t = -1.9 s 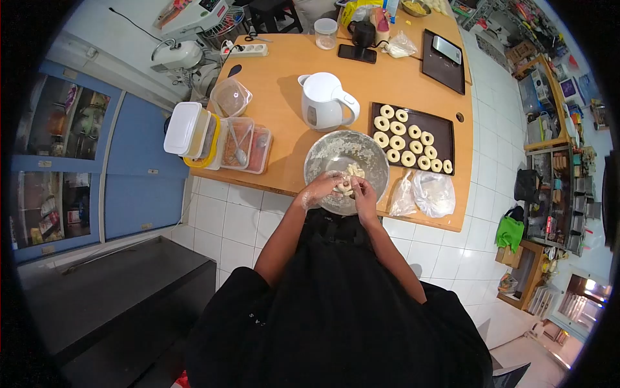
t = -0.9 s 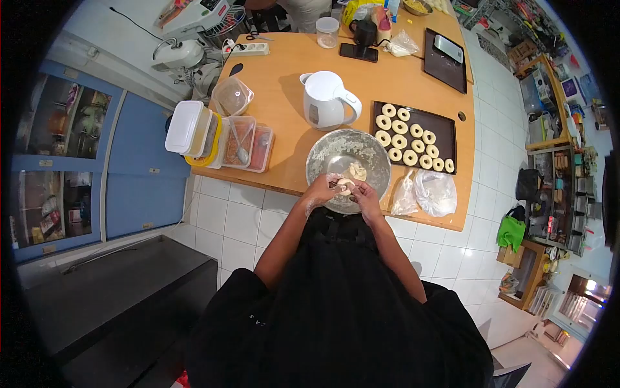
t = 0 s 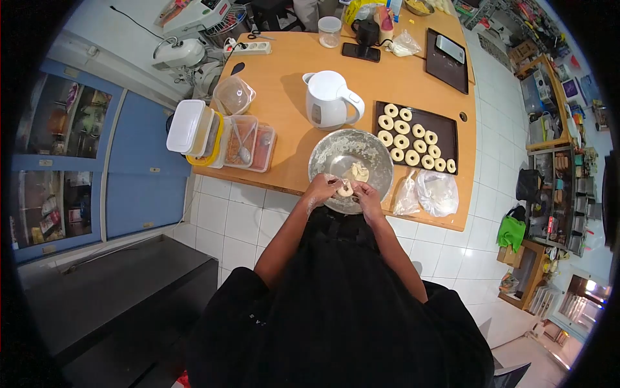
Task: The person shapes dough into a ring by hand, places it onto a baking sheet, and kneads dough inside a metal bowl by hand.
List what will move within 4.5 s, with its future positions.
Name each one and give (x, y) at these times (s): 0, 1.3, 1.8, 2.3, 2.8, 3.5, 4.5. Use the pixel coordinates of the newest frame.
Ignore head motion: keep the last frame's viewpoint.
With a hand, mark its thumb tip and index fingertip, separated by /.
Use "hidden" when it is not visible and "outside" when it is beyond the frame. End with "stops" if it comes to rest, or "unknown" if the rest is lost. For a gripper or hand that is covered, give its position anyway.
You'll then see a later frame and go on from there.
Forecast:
left hand: (344, 182)/(342, 185) (345, 191)/(347, 182) (344, 191)/(344, 185) (344, 189)/(341, 181) (341, 183)/(338, 175) (342, 182)/(341, 168) (345, 182)/(345, 165)

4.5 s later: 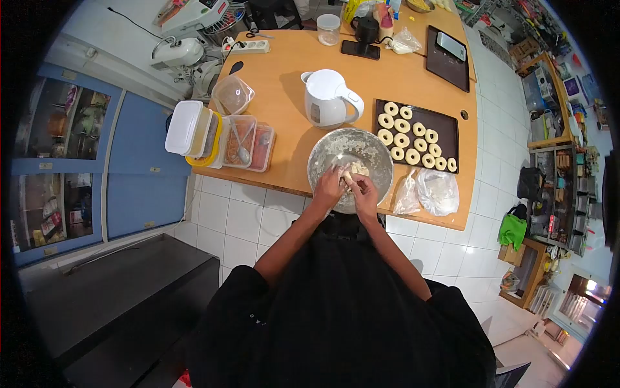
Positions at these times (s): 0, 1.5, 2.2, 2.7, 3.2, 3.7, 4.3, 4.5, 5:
left hand: (345, 181)/(345, 164) (349, 183)/(347, 171) (347, 181)/(344, 170) (346, 193)/(343, 185) (346, 190)/(344, 180) (348, 184)/(345, 173) stops

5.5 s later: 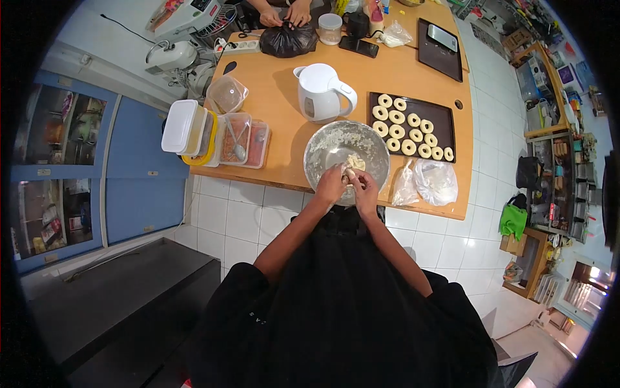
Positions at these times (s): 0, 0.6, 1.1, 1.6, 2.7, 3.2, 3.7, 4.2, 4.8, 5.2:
left hand: (347, 176)/(345, 165) (349, 176)/(346, 166) (347, 175)/(345, 166) (348, 175)/(345, 167) (346, 175)/(348, 174) (346, 176)/(346, 178) (350, 178)/(350, 173) (348, 181)/(351, 173) (343, 182)/(345, 174) (346, 185)/(347, 177)

